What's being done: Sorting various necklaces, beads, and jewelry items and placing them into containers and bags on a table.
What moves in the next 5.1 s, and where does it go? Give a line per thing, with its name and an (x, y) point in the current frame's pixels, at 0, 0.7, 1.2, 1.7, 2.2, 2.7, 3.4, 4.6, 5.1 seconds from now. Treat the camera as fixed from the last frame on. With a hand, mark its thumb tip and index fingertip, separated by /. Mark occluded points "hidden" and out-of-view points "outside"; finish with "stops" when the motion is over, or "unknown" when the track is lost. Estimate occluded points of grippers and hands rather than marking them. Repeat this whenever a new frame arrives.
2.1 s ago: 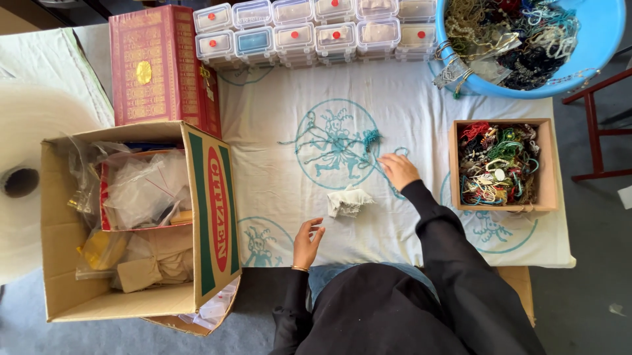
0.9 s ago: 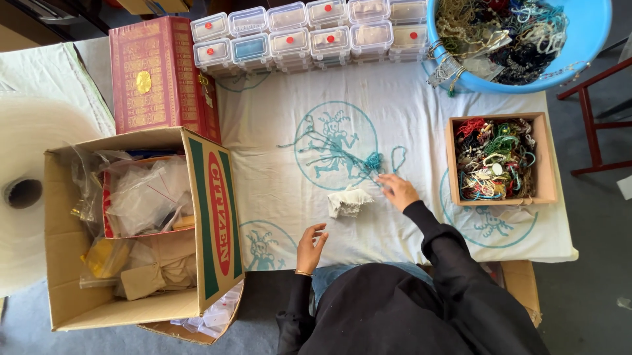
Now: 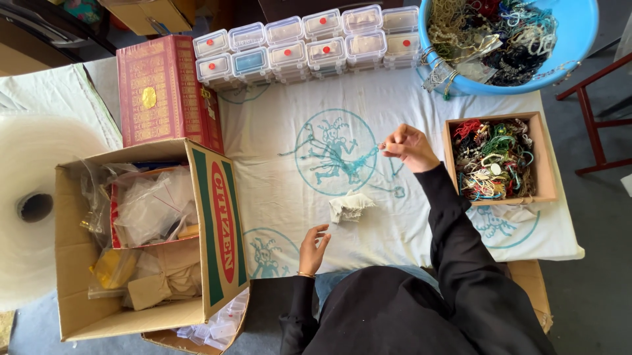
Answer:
turquoise multi-strand bead necklace: (354, 164) (348, 178) (423, 164) (472, 172) (394, 159) (280, 222) (256, 254) (290, 237) (362, 183)
thin teal bead strands: (387, 186) (387, 186) (387, 186) (387, 186) (387, 186) (337, 184) (352, 179) (506, 134) (506, 134)
left hand: (329, 235)/(327, 225) (363, 192)/(336, 162) (350, 196)/(352, 194) (301, 185)/(296, 187) (356, 195)/(349, 167) (246, 225)/(260, 230) (203, 249)/(217, 243) (349, 199)/(360, 199) (359, 192)/(371, 193)
right hand: (387, 147)/(397, 144) (361, 178)/(373, 171) (534, 124)/(548, 134) (615, 150)/(610, 149) (428, 163)/(428, 160) (363, 166)/(364, 162) (372, 175)/(375, 173) (396, 168)/(387, 159) (381, 176)/(372, 173)

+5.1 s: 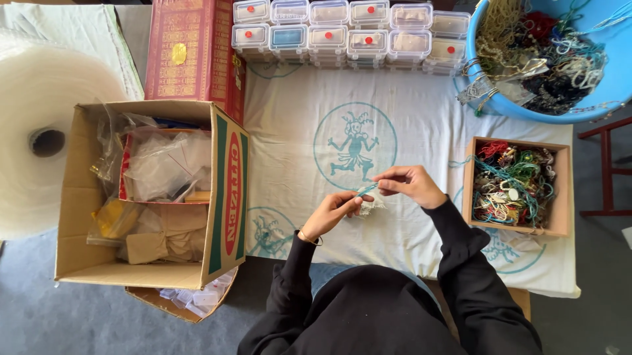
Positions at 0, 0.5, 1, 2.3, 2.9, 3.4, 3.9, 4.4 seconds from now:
turquoise multi-strand bead necklace: (363, 190) (355, 180) (267, 230) (354, 207) (347, 206) (312, 227) (311, 221) (338, 197)
left hand: (360, 198)/(371, 201) (325, 194)/(331, 202) (301, 201)/(309, 206) (349, 206)/(353, 212) (320, 215)/(324, 224) (304, 209)/(312, 217) (308, 208)/(317, 213) (330, 194)/(337, 199)
right hand: (383, 184)/(374, 180) (431, 144)/(432, 137) (446, 162)/(451, 155) (356, 193)/(346, 195) (388, 197)/(384, 193) (434, 171)/(436, 166) (458, 156)/(457, 153) (482, 156)/(490, 150)

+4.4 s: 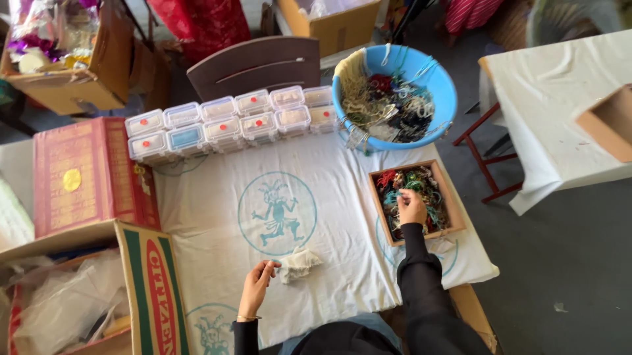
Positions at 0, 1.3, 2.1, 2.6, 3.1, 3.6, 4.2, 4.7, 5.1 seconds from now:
turquoise multi-strand bead necklace: (279, 262) (302, 226) (305, 237) (316, 210) (344, 206) (343, 204) (334, 206) (314, 213) (292, 215)
left hand: (271, 261)/(279, 265) (275, 240)/(283, 246) (287, 222)/(284, 209) (294, 228)/(301, 228) (271, 246)/(275, 247) (254, 248)/(257, 249) (241, 246)/(242, 243) (254, 222)/(251, 220) (293, 193)/(290, 187)
right hand: (395, 196)/(399, 190) (343, 210)/(337, 207) (316, 202)/(311, 195) (349, 185)/(352, 179) (418, 160)/(422, 155) (431, 156)/(435, 153) (423, 165)/(428, 161) (362, 176)/(361, 170) (299, 191)/(294, 176)

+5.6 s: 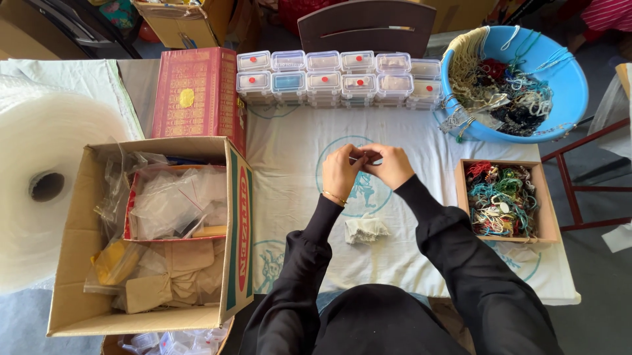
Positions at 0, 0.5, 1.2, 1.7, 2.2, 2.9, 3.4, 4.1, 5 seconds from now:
turquoise multi-strand bead necklace: (361, 179) (360, 185) (360, 183) (366, 175) (372, 186) (361, 195) (357, 196) (359, 192) (367, 195)
crumpled white cloth: (365, 231) (365, 231) (365, 231) (365, 231) (365, 231) (365, 231) (365, 231) (365, 231) (338, 197)
left hand: (364, 157)/(359, 154) (358, 163)/(352, 162) (359, 158)/(358, 154) (361, 179)/(368, 181) (335, 204)/(341, 205) (320, 202)/(320, 200) (320, 201)/(316, 199) (315, 202)/(311, 199) (327, 207)/(322, 201)
right hand: (362, 166)/(360, 149) (353, 172)/(354, 156) (362, 168)/(360, 151) (365, 167)/(366, 160) (405, 166)/(404, 160) (404, 186)/(402, 182) (395, 188)/(395, 184) (396, 185)/(400, 176) (339, 207)/(335, 198)

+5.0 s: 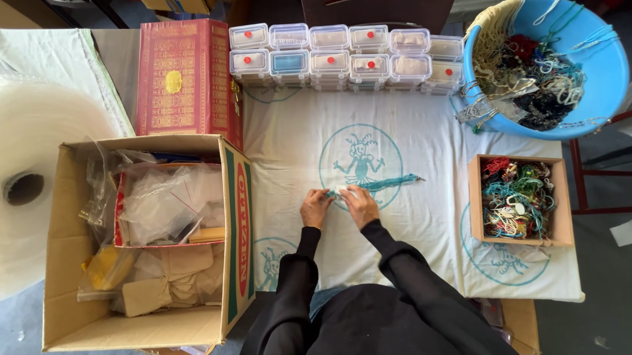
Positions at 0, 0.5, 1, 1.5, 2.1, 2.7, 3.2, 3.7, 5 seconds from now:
turquoise multi-strand bead necklace: (375, 185) (361, 183) (370, 183) (365, 181) (365, 183) (371, 183) (368, 186) stops
crumpled white cloth: (344, 193) (398, 179) (334, 199) (413, 174) (409, 175) (336, 195) (423, 180) (408, 181) (332, 201)
left hand: (332, 198)/(328, 191) (325, 193)/(320, 194) (323, 194)/(321, 192) (323, 194)/(320, 193) (324, 195)/(323, 194) (325, 198)/(324, 197) (325, 198)/(323, 197) (326, 200)/(322, 198) (324, 206)/(320, 204)
right hand: (345, 199)/(341, 190) (394, 178)/(390, 173) (342, 203)/(332, 192) (418, 175)/(412, 159) (407, 175)/(404, 172) (345, 201)/(335, 190) (424, 177)/(417, 162) (408, 179)/(406, 175) (344, 205)/(333, 195)

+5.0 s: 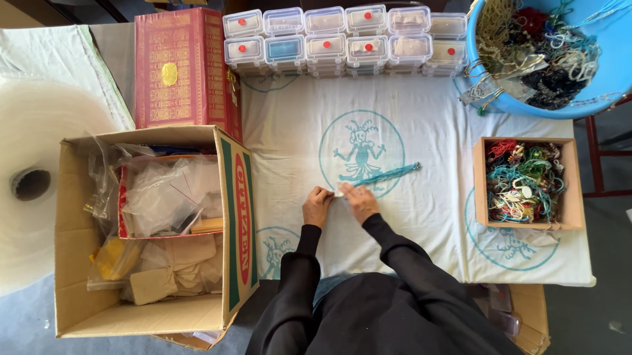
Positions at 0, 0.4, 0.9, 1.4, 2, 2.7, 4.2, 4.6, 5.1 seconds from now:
turquoise multi-strand bead necklace: (377, 178) (374, 181) (371, 186) (371, 183) (367, 184) (371, 190) (370, 186) stops
crumpled white cloth: (341, 191) (425, 177) (416, 176) (418, 173) (377, 183) (413, 186) (405, 182) (338, 201) (424, 176)
right hand: (353, 195)/(342, 185) (427, 175)/(422, 157) (418, 175)/(412, 170) (418, 176)/(419, 161) (381, 187)/(373, 179) (416, 182)/(410, 174) (406, 186)/(397, 176) (348, 204)/(335, 191) (427, 179)/(419, 162)

